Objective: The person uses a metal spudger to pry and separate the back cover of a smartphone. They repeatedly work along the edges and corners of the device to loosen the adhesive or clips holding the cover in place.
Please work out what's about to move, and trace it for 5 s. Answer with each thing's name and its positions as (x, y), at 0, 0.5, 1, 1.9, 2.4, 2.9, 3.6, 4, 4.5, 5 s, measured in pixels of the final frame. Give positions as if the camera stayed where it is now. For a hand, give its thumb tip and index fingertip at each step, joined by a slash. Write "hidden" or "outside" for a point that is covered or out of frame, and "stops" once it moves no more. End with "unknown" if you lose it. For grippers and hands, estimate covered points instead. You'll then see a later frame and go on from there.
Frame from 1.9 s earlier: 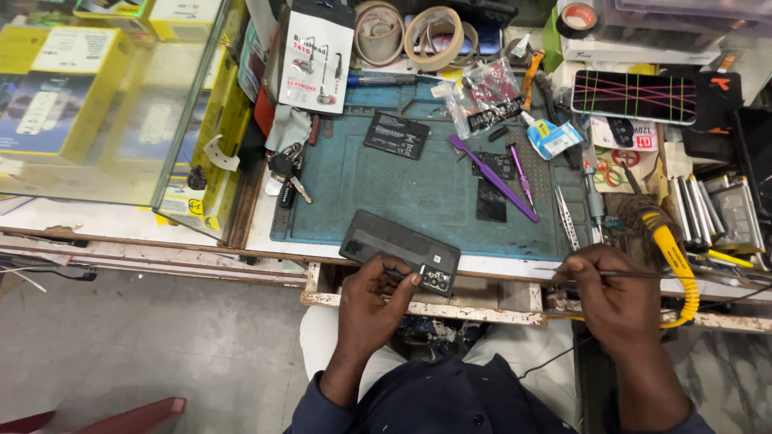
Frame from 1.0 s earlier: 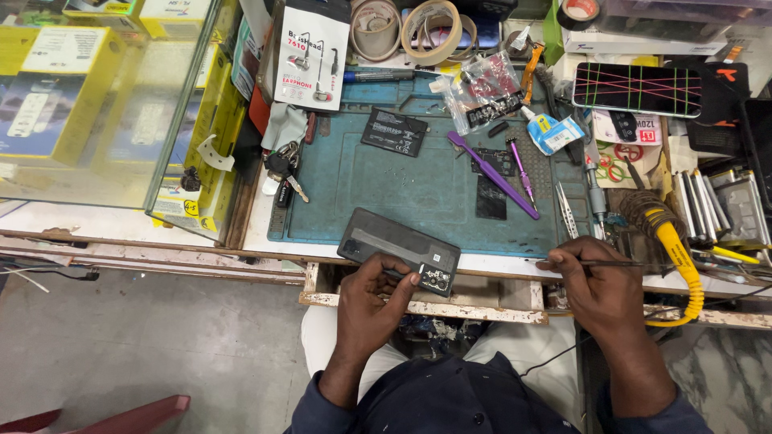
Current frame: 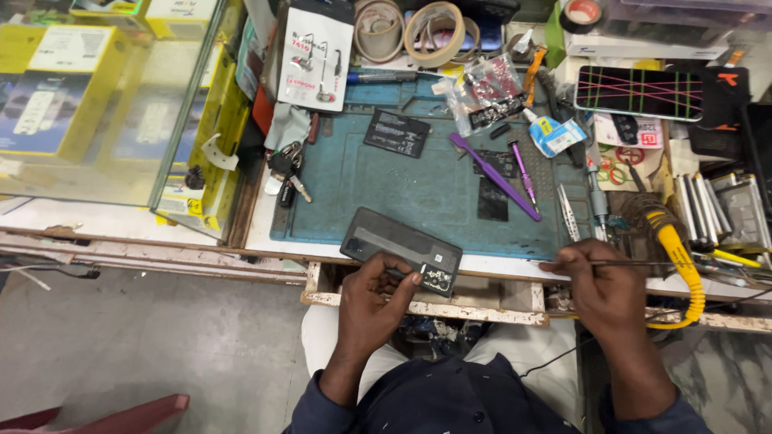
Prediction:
dark grey smartphone: (402, 251) (402, 252) (401, 252) (401, 253) (401, 252) (401, 253) (408, 258) (410, 269) (410, 264) (411, 271)
long metal spudger: (606, 263) (609, 262) (598, 261) (608, 233) (577, 218) (547, 203) stops
silver tweezers: (568, 213) (568, 213) (568, 213) (568, 213) (568, 213) (573, 202) (521, 254) (497, 283) (497, 252) (498, 283)
left hand: (418, 275)/(409, 273) (418, 276)/(410, 274) (417, 276)/(409, 273) (417, 277)/(409, 275) (417, 277)/(409, 275) (417, 275)/(410, 275) (412, 281)/(384, 222) (419, 279)/(392, 234) (412, 257)/(419, 228) (413, 264)/(422, 240)
right hand: (566, 251)/(557, 259) (566, 248)/(561, 258) (551, 249)/(550, 259) (557, 228)/(558, 233) (565, 223)/(576, 215) (557, 212)/(573, 191) (505, 248)/(501, 230) (463, 285)/(460, 283) (502, 261)/(495, 238) (468, 273)/(462, 249)

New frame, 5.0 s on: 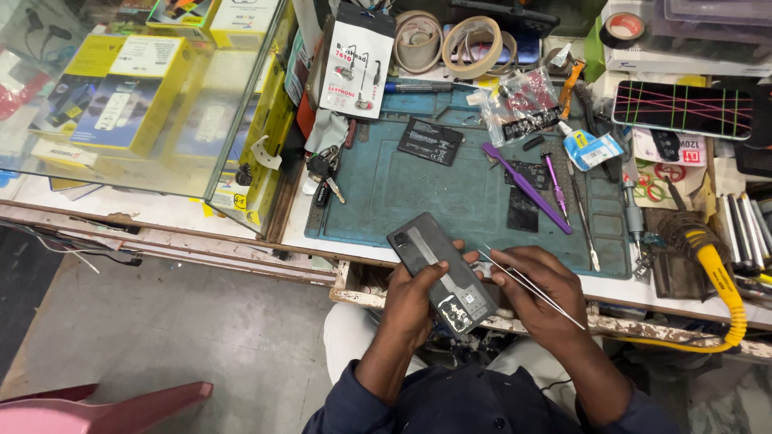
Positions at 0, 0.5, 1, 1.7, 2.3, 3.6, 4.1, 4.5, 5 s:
dark grey smartphone: (442, 274) (442, 273) (438, 271) (440, 272) (442, 272) (445, 277) (452, 281) stops
silver tweezers: (533, 288) (520, 291) (512, 294) (517, 288) (523, 294) (553, 281) (542, 275) (491, 273) (490, 273)
left hand: (444, 266)/(454, 244) (445, 263)/(457, 243) (444, 263)/(458, 246) (445, 265)/(458, 247) (447, 266)/(460, 249) (448, 269)/(465, 252) (451, 276)/(471, 252) (454, 275)/(476, 258) (454, 276)/(468, 253)
right hand: (499, 279)/(495, 254) (481, 281)/(483, 269) (479, 284)/(480, 270) (478, 278)/(483, 270) (483, 283)/(487, 276) (511, 266)/(508, 249) (541, 260)/(534, 236) (514, 284)/(505, 268) (517, 286)/(501, 270)

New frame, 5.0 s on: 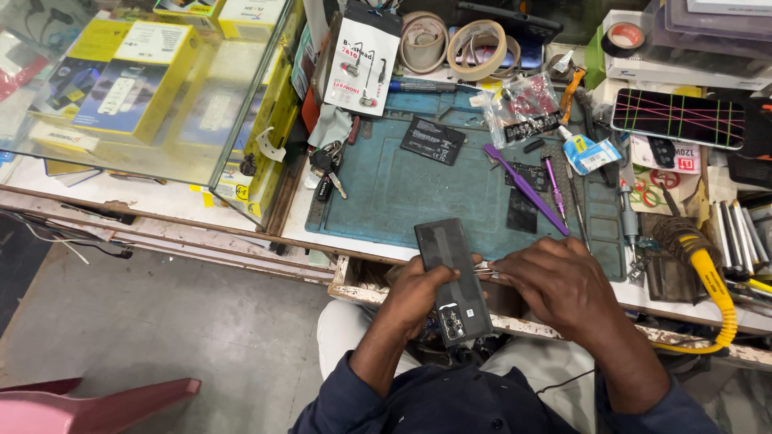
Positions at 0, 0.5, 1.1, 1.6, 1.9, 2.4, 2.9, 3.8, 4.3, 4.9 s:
right hand: (513, 285)/(498, 268) (512, 283)/(499, 271) (500, 282)/(499, 273) (506, 294)/(500, 283) (506, 289)/(498, 278) (509, 288)/(492, 276) (503, 291)/(495, 279) (499, 293)/(497, 276) (498, 292)/(498, 276) (512, 289)/(500, 276)

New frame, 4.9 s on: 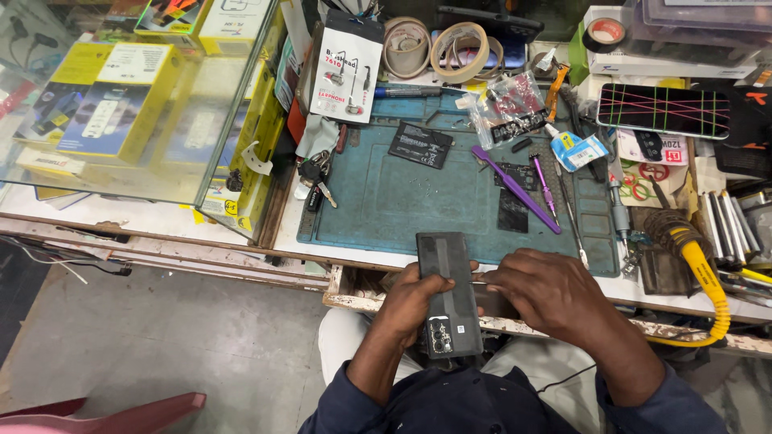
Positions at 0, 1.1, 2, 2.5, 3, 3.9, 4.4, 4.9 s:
right hand: (505, 291)/(492, 279) (499, 289)/(490, 281) (495, 286)/(493, 275) (491, 291)/(492, 274) (497, 288)/(490, 273) (488, 280)/(491, 275) (494, 292)/(487, 276) (501, 291)/(484, 274)

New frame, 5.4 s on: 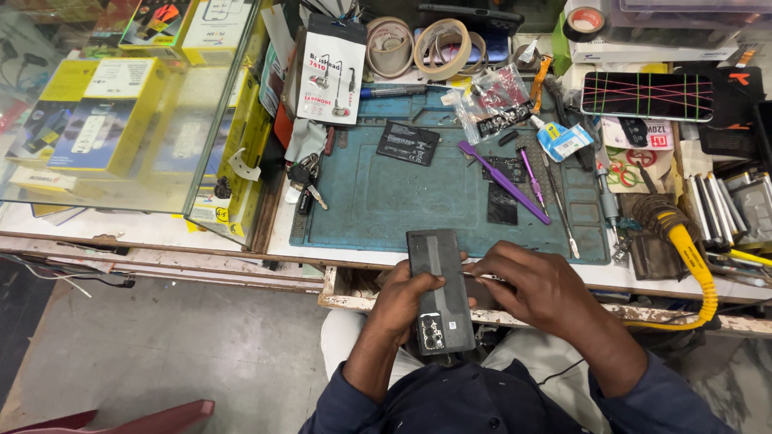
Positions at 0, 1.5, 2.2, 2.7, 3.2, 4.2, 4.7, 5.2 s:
right hand: (486, 287)/(473, 269) (484, 285)/(480, 264) (482, 276)/(485, 263) (486, 275)/(487, 265) (487, 273)/(484, 261) (488, 272)/(480, 254) (486, 282)/(482, 263) (486, 271)/(482, 259)

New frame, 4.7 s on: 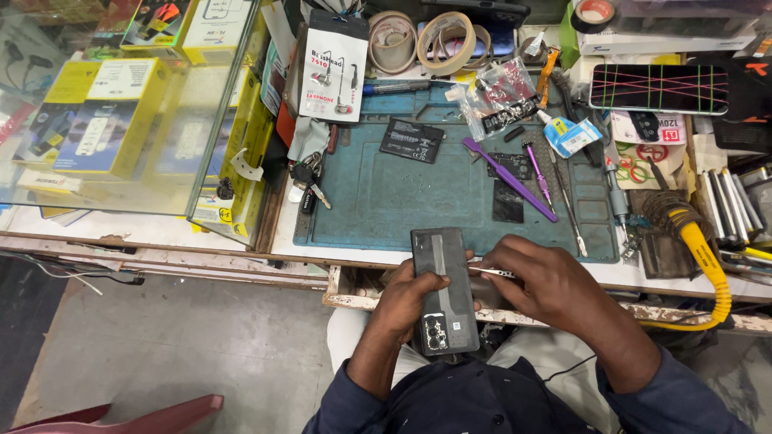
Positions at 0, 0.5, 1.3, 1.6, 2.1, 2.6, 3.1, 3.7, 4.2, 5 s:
silver tweezers: (495, 271) (482, 264) (478, 265) (487, 270) (484, 265) (496, 244) (478, 263) (478, 264) (539, 229) (570, 222)
left hand: (442, 281)/(458, 250) (442, 281)/(459, 254) (443, 282)/(461, 256) (445, 280)/(460, 254) (443, 284)/(461, 255) (443, 281)/(460, 248) (445, 277)/(454, 262) (450, 273)/(462, 270) (445, 274)/(466, 255) (440, 273)/(461, 249)
right hand: (492, 282)/(487, 263) (492, 271)/(488, 259) (489, 267)/(487, 259) (487, 279)/(485, 259) (490, 266)/(484, 255) (504, 251)/(494, 236) (472, 277)/(469, 252) (477, 268)/(481, 254) (533, 231)/(540, 222) (569, 234)/(575, 204)

